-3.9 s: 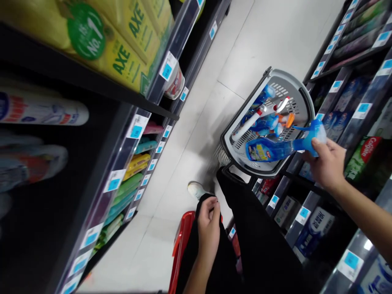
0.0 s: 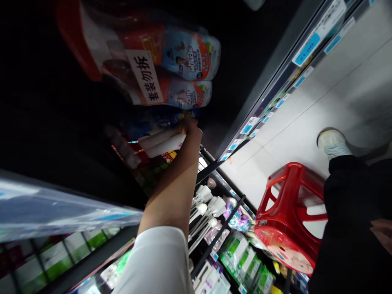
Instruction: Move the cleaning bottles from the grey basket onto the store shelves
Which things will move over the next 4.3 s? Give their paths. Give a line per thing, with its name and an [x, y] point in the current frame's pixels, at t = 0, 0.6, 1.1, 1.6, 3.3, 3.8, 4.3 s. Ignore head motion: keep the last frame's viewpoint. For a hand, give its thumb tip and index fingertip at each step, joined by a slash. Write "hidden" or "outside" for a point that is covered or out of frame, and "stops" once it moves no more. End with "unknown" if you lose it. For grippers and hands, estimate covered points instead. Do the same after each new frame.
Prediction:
white spray bottle with red collar: hidden hidden hidden hidden [326, 251] [225, 186] [191, 164]

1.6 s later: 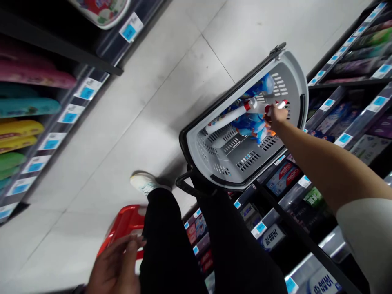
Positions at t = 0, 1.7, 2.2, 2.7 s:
white spray bottle with red collar: [260, 113] outside hidden hidden
left hand: [135, 238]/[129, 237] outside unknown

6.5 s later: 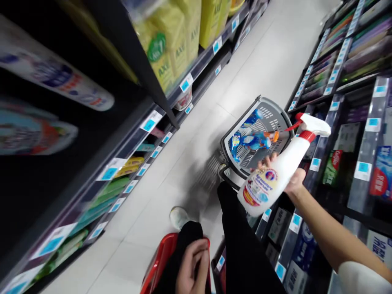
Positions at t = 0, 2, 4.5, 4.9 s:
white spray bottle with red collar: [279, 170] outside hidden hidden
blue spray bottle: [254, 142] hidden hidden [263, 140]
right hand: [289, 175]/[275, 161] outside unknown

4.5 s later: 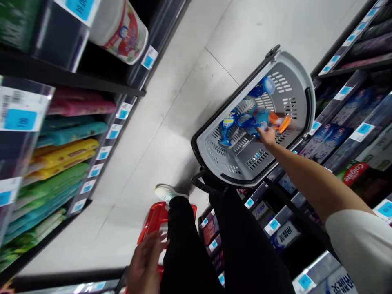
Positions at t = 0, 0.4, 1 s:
blue spray bottle: hidden [253, 163] outside
left hand: [160, 236]/[157, 233] [141, 267]/[147, 250] outside

